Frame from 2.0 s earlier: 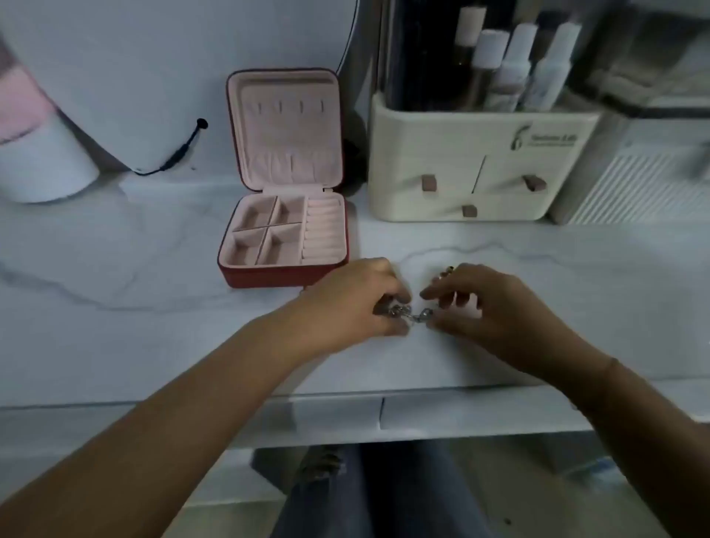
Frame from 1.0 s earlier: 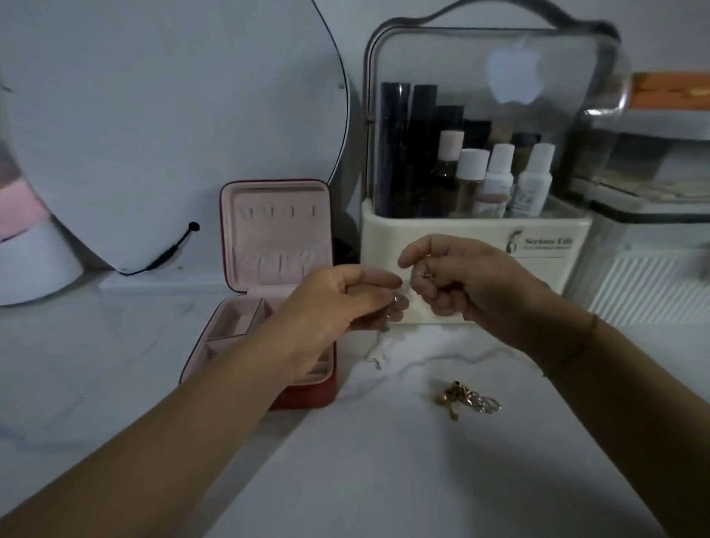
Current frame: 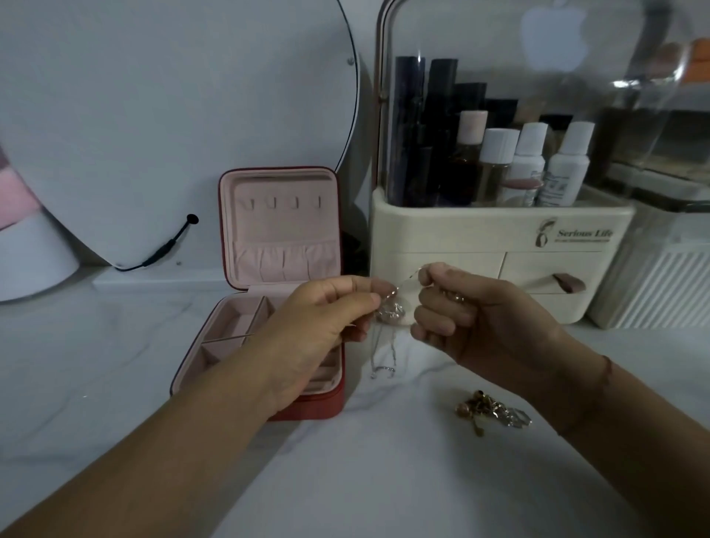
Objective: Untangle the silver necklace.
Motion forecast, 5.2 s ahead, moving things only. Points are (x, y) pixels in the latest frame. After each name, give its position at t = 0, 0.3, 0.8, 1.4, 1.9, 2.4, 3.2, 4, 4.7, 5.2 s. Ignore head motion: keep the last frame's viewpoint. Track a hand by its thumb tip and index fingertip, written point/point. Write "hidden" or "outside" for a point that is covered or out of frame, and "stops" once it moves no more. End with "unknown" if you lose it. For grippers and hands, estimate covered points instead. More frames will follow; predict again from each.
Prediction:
silver chain necklace: (390, 314) (400, 325) (412, 332) (394, 310) (396, 341) (397, 335) (380, 325) (417, 301) (417, 324) (401, 335)
left hand: (378, 298)/(402, 296) (387, 308)/(395, 292) (411, 331)/(418, 317) (382, 287)/(399, 293) (397, 294)/(399, 305) (404, 319)/(403, 312) (370, 298)/(369, 310) (360, 275)/(375, 294) (411, 319)/(417, 315) (398, 302)/(407, 307)
right hand: (429, 272)/(423, 282) (417, 286)/(391, 282) (423, 288)/(379, 264) (406, 301)/(406, 312) (391, 315)/(389, 321) (398, 306)/(398, 305) (415, 322)/(398, 319) (504, 204)/(490, 251) (461, 252)/(384, 265) (475, 263)/(384, 240)

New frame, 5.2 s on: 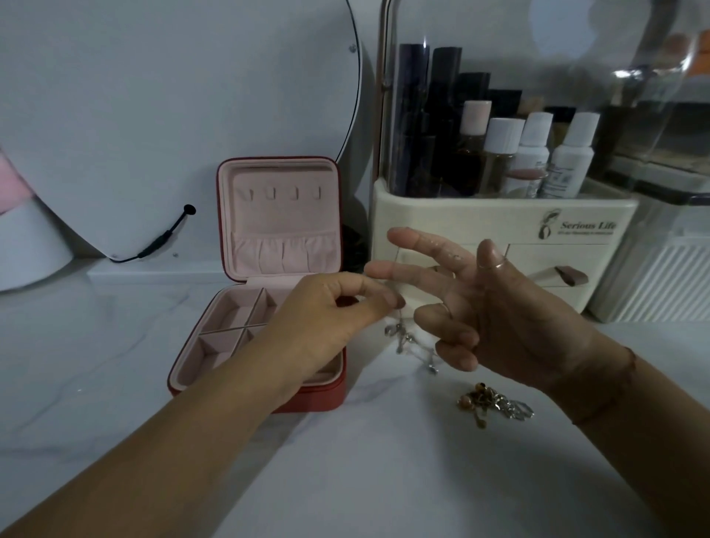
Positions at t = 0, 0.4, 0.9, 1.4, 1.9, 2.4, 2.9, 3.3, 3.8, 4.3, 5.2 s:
silver chain necklace: (405, 325) (414, 325) (400, 307) (379, 315) (385, 314) (407, 299) (404, 298) (396, 297) (398, 314) (407, 309) (397, 304)
left hand: (400, 293)/(409, 298) (411, 323)/(402, 293) (384, 287)/(391, 283) (367, 262)/(387, 257) (372, 261)/(394, 257) (400, 299)/(402, 287) (402, 302)/(407, 297) (397, 295)/(394, 303) (392, 296)/(398, 303) (383, 301)/(386, 306) (394, 300)/(389, 302)
right hand: (484, 249)/(387, 229) (480, 260)/(386, 231) (484, 237)/(422, 203) (403, 339)/(401, 344) (399, 312)/(397, 320) (438, 255)/(434, 265) (435, 260)/(429, 280) (447, 271)/(470, 282) (411, 303)/(425, 289) (409, 293)/(407, 306) (416, 287)/(424, 298)

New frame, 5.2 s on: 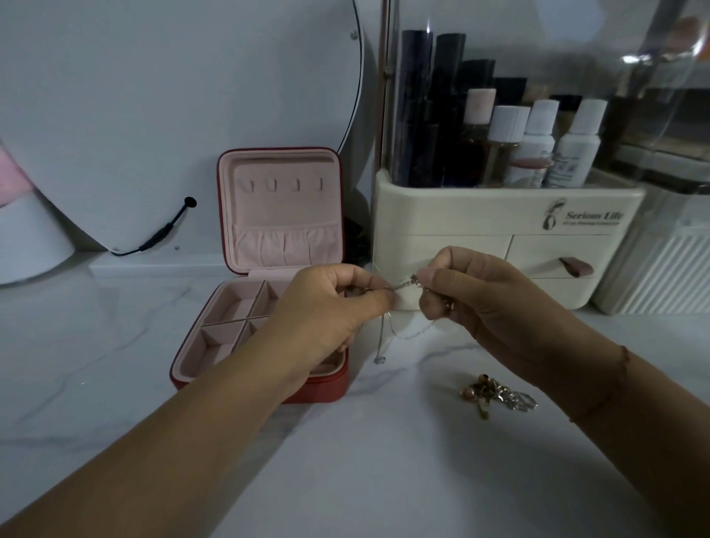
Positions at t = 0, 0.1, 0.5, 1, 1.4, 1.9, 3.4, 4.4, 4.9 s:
silver chain necklace: (399, 295) (398, 289) (424, 286) (410, 295) (412, 289) (415, 296) (401, 317) (405, 313) (395, 283)
left hand: (397, 291)/(391, 293) (392, 291)/(386, 290) (383, 270)/(387, 279) (350, 232)/(369, 247) (348, 232)/(378, 224) (357, 274)/(384, 283) (404, 290)/(417, 290) (403, 297)/(407, 307) (389, 261)/(401, 284)
right hand: (419, 277)/(427, 289) (423, 272)/(432, 285) (434, 264)/(441, 283) (440, 265)/(426, 287) (433, 292)/(420, 304) (421, 282)/(420, 287) (409, 295)/(400, 295) (420, 286)/(416, 298) (410, 290)/(415, 303)

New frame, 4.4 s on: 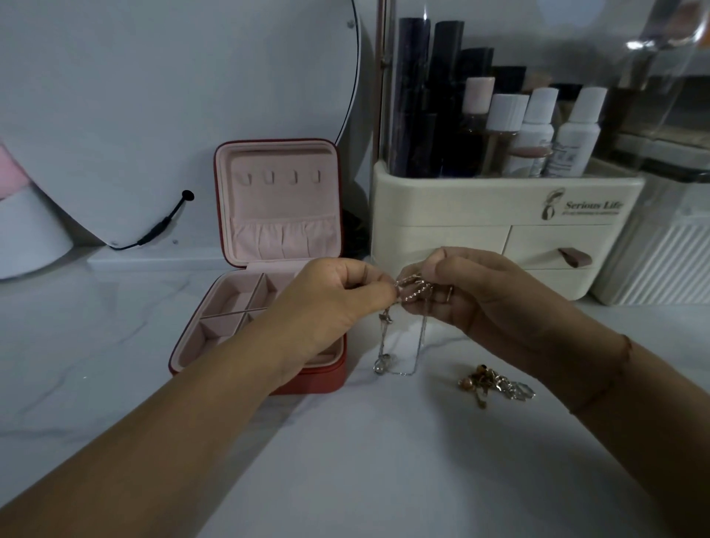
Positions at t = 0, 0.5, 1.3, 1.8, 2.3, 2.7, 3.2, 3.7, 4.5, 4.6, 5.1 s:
silver chain necklace: (403, 304) (393, 274) (405, 278) (404, 301) (407, 302) (413, 300) (413, 303) (417, 302) (386, 307) (388, 307) (396, 311)
left hand: (401, 288)/(405, 297) (386, 251)/(398, 275) (388, 265)/(393, 276) (396, 259)/(407, 286) (385, 254)/(386, 270) (407, 268)/(410, 281) (409, 296)/(401, 306) (399, 266)/(401, 293) (396, 260)/(400, 285) (396, 260)/(413, 277) (399, 262)/(428, 263)
right hand: (418, 276)/(414, 289) (408, 280)/(413, 294) (425, 280)/(418, 286) (412, 287)/(395, 294) (407, 284)/(403, 298) (414, 281)/(407, 290) (404, 273)/(408, 297) (403, 275)/(424, 317) (400, 295)/(409, 305) (404, 298)/(396, 308) (399, 297)/(392, 301)

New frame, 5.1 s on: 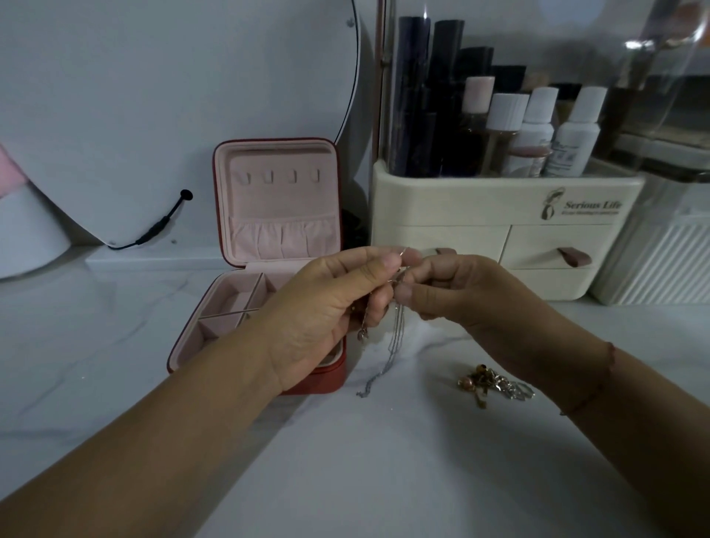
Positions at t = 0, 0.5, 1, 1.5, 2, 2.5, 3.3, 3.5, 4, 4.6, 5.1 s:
silver chain necklace: (396, 311) (399, 301) (405, 302) (404, 299) (403, 311) (404, 311) (410, 292) (408, 292) (399, 291) (405, 291) (397, 290)
left hand: (399, 261)/(428, 263) (392, 257)/(424, 258) (394, 261)/(422, 256) (392, 264)/(417, 252) (398, 273)/(430, 253) (403, 275)/(434, 251) (402, 283)/(421, 253) (402, 287)/(417, 250) (398, 292)/(411, 243) (400, 283)/(413, 237) (394, 297)/(406, 232)
right hand: (399, 297)/(392, 301) (403, 293)/(398, 310) (411, 288)/(414, 295) (408, 281)/(406, 301) (400, 302)/(389, 304) (405, 306)/(401, 313) (405, 282)/(413, 304) (409, 293)/(404, 305) (412, 296)/(406, 300) (404, 307)/(408, 305) (406, 281)/(406, 291)

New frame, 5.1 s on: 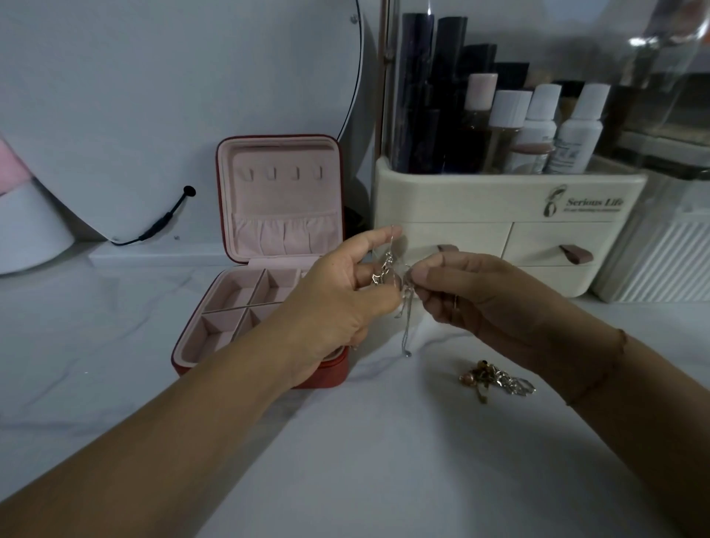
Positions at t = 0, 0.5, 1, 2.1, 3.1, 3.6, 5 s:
silver chain necklace: (399, 286) (399, 257) (403, 266) (418, 272) (395, 253) (397, 263) (401, 256)
left hand: (397, 293)/(409, 228) (375, 284)/(399, 219) (362, 277)/(382, 207) (380, 295)/(413, 209) (344, 222)/(356, 228) (347, 220)/(355, 223) (352, 229)/(357, 246)
right hand: (409, 277)/(409, 287) (467, 225)/(487, 250) (483, 212)/(498, 234) (496, 199)/(513, 227) (457, 225)/(453, 248) (442, 256)/(430, 258) (466, 231)/(484, 229)

